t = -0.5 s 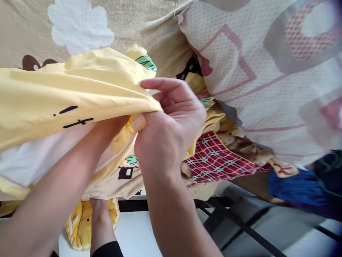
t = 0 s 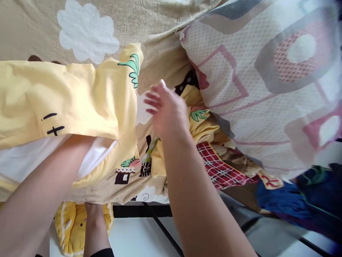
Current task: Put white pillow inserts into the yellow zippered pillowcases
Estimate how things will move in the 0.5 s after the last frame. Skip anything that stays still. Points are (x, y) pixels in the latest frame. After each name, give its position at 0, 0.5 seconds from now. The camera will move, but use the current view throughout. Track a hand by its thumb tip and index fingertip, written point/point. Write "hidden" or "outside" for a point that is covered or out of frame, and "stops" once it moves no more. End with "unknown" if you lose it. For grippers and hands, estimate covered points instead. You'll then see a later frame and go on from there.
right hand: (155, 84)/(141, 86) (134, 79)/(128, 84)

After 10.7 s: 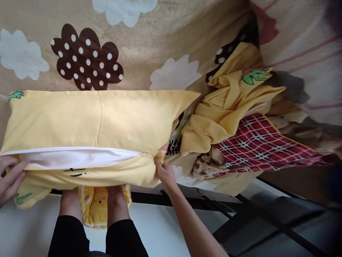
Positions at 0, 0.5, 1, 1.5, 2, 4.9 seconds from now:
yellow zippered pillowcase: (91, 134) (97, 128) (103, 122) (97, 121) (109, 125) (79, 132)
white pillow insert: (80, 158) (93, 150) (95, 145) (94, 151) (96, 154) hidden
right hand: (159, 155)/(160, 165) (172, 135)/(167, 143) (171, 129)/(181, 124) (152, 114)/(156, 104) (156, 118)/(166, 111) (151, 143)/(150, 147)

